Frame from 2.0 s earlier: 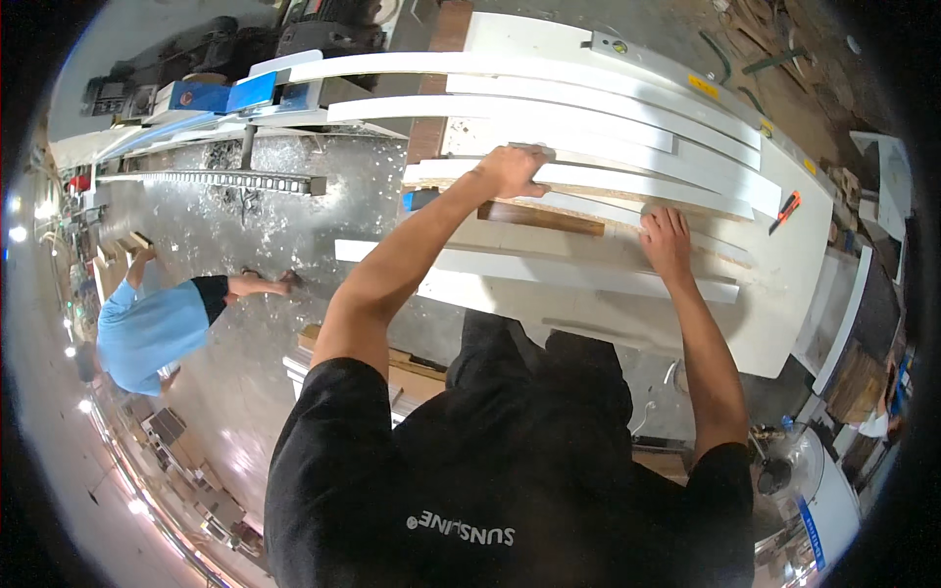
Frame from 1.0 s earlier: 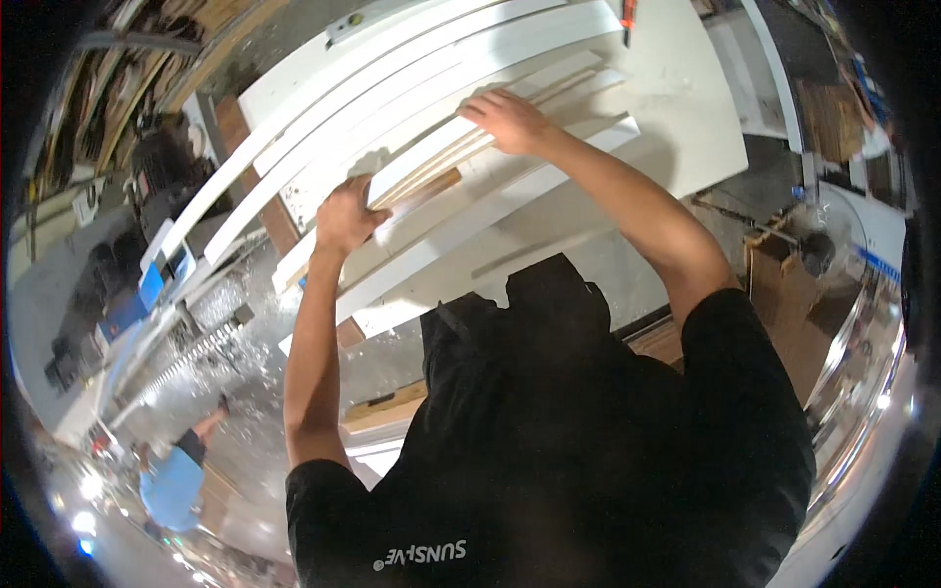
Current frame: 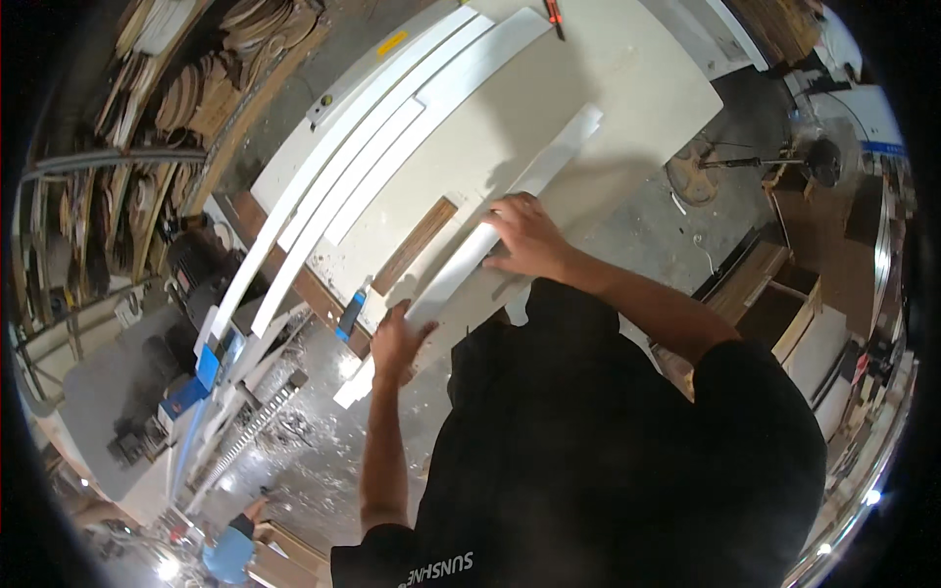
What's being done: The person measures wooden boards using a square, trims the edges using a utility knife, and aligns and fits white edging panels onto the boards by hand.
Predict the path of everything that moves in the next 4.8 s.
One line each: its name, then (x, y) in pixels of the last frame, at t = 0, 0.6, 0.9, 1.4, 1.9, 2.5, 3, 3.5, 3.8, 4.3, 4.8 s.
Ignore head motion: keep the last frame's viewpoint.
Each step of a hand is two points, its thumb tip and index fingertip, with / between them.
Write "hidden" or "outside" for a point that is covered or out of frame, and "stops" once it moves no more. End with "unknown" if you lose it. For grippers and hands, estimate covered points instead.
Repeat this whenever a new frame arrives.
bundle of white-faced particleboard strips: (470, 253) (474, 236) (463, 198) (293, 223) (477, 284) (467, 282) (456, 279) (460, 266) (467, 268) (447, 285) (451, 270)
brown wooden block: (415, 245) (415, 245) (415, 245) (415, 245) (415, 245) (406, 248) (327, 415) (344, 395) (349, 393) (334, 405) (342, 393)
left hand: (429, 323)/(406, 303) (411, 327)/(413, 310) (406, 328)/(416, 296) (213, 408)/(224, 271) (367, 381)/(386, 359) (413, 257)/(399, 241) (354, 422)/(342, 422) (374, 402)/(361, 402) (379, 405)/(360, 402) (363, 398)/(345, 392) (371, 408)/(346, 403)
right hand: (495, 255)/(488, 227) (425, 290)/(426, 281) (422, 282)/(447, 246) (387, 288)/(357, 189) (495, 293)/(450, 266) (486, 296)/(442, 266) (486, 292)/(431, 264) (478, 296)/(424, 266) (473, 302)/(425, 277) (606, 168)/(619, 148) (570, 166)/(568, 150)

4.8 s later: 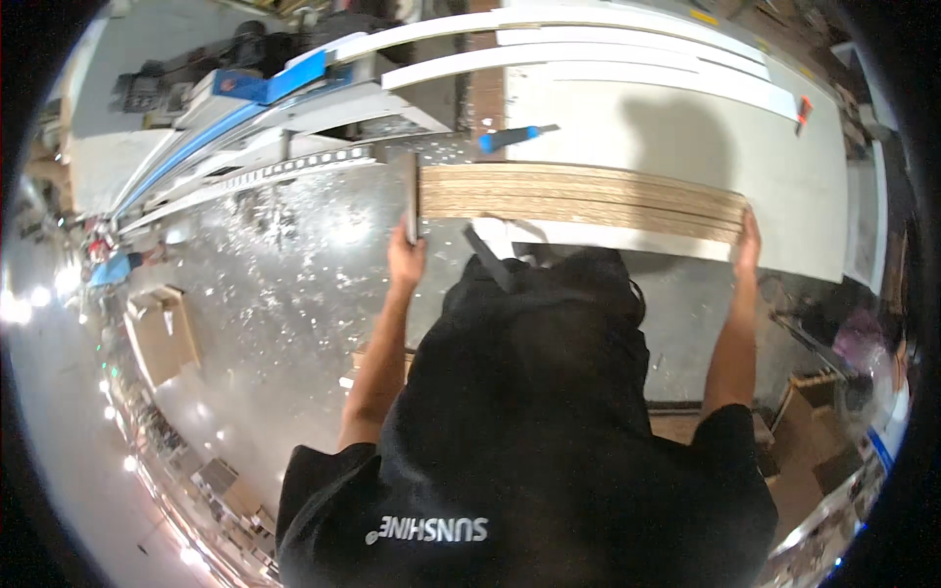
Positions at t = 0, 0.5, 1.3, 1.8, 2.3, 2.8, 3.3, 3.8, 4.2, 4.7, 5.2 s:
brown wooden block: (413, 198) (417, 194) (410, 204) (425, 181) (421, 177) (423, 180) (424, 177) (426, 174) (431, 185) stops
left hand: (417, 239)/(399, 215) (424, 234)/(409, 206) (408, 220)/(410, 209) (419, 206)/(425, 192) (420, 207)/(424, 189) (421, 205)/(425, 190) (423, 201)/(427, 185) (425, 201)/(428, 186) (425, 186)/(436, 177) stops
right hand: (749, 210)/(747, 202) (755, 214)/(757, 204) (703, 187)/(735, 174) (463, 222)/(462, 150) (462, 217)/(462, 156) (459, 218)/(459, 161) (459, 218)/(456, 158) (461, 220)/(455, 163) stops

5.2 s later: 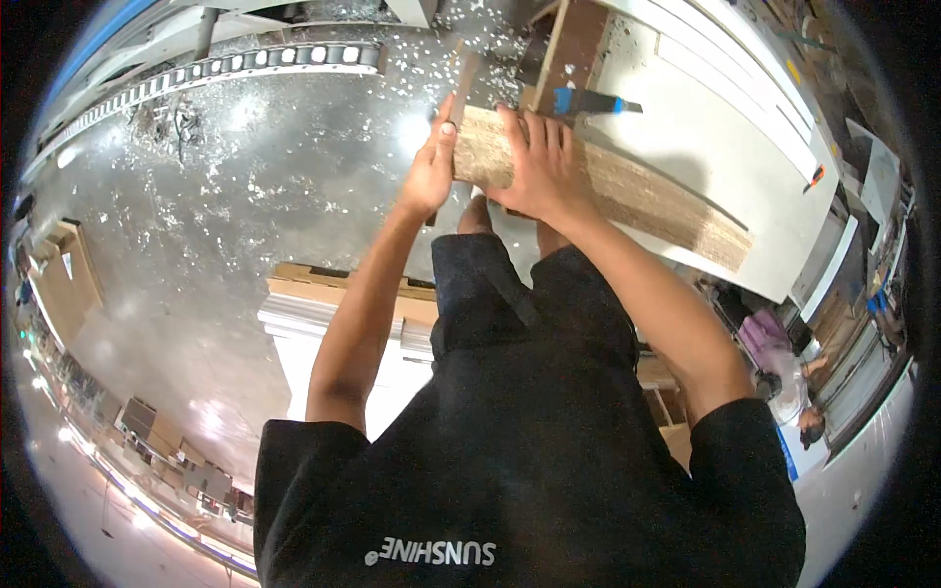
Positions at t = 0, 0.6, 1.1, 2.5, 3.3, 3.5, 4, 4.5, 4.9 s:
bundle of white-faced particleboard strips: (610, 184) (603, 184) (613, 187) (603, 181) (585, 180) (583, 181) (585, 181) (585, 178) (592, 182)
brown wooden block: (454, 125) (453, 111) (475, 65) (662, 164) stops
blue utility knife: (591, 101) (591, 101) (591, 101) (450, 184) (449, 176) (456, 155) (456, 148) (465, 121) (470, 108)
left hand: (450, 123)/(451, 100) (441, 100)/(471, 110) (503, 87)/(476, 56) (451, 192)/(464, 176) (455, 183)/(462, 167) (459, 165)/(467, 149) (461, 153)/(469, 139) (466, 133)/(474, 119) (468, 119)/(476, 108)
right hand: (492, 180)/(506, 105) (489, 184)/(504, 110) (506, 183)/(522, 124) (509, 184)/(526, 107) stops

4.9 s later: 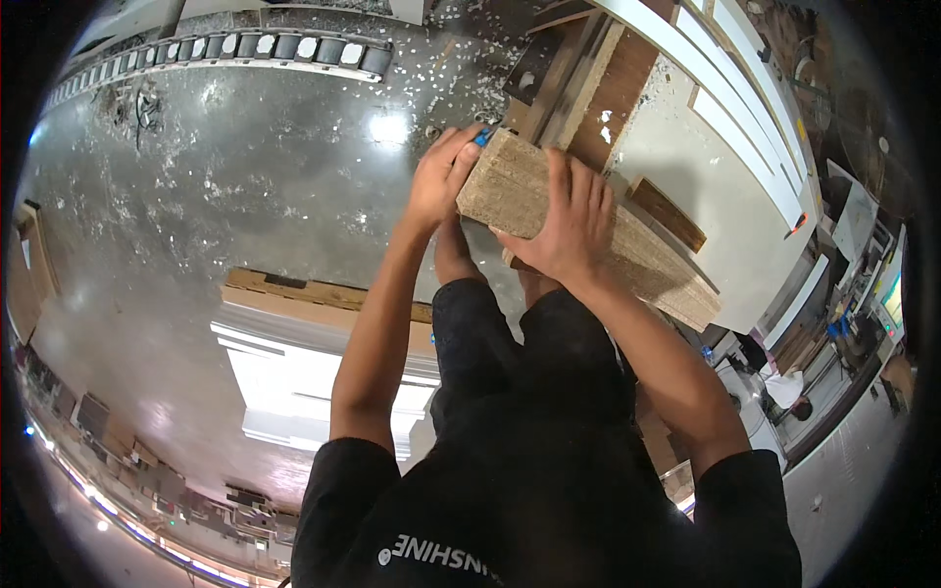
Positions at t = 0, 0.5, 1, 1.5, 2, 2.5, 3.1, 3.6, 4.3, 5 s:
bundle of white-faced particleboard strips: (606, 238) (623, 242) (638, 254) (649, 256) (623, 249) (610, 247) (605, 240) (631, 275) (653, 270) (646, 270)
blue utility knife: (482, 138) (481, 106) (549, 135) (677, 158) stops
left hand: (475, 147)/(480, 132) (467, 112)/(473, 101) (518, 131)/(524, 100) (642, 145)/(657, 123) (508, 243)/(549, 163) (485, 246)/(443, 130) (440, 216)/(475, 134) (493, 242)/(484, 196) (616, 261)/(580, 235) (726, 76)/(732, 48)
right hand: (508, 226)/(554, 145) (498, 224)/(541, 143) (494, 228)/(546, 156) (639, 269)/(666, 236) (625, 268)/(657, 239) (704, 299)/(712, 291) (700, 312)/(715, 272) (726, 350)/(712, 304) (739, 312)/(736, 291) (765, 296)/(778, 286)

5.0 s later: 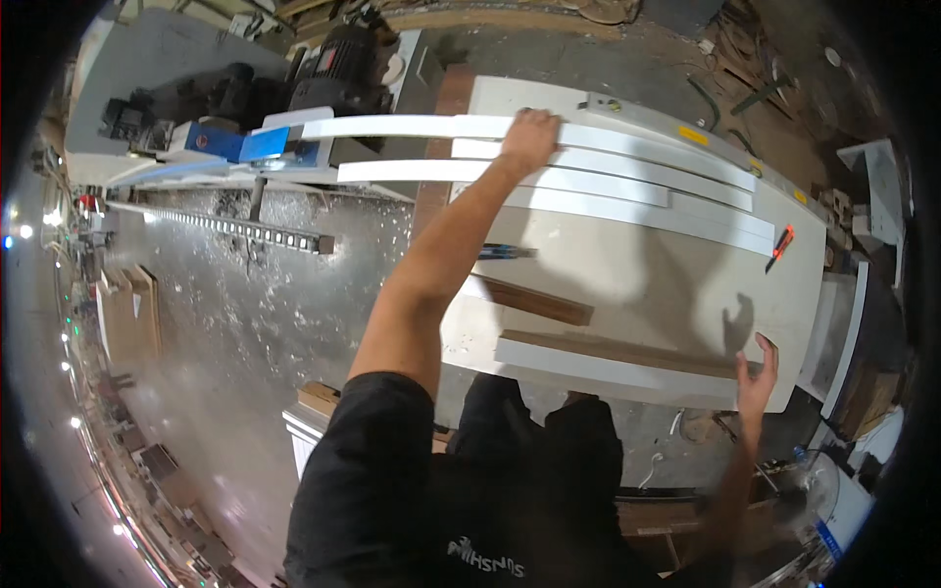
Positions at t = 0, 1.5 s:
long white strip: (529, 129) (554, 146)
short white strip: (654, 216) (626, 254)
right hand: (745, 354)/(762, 336) (621, 255)/(622, 242)

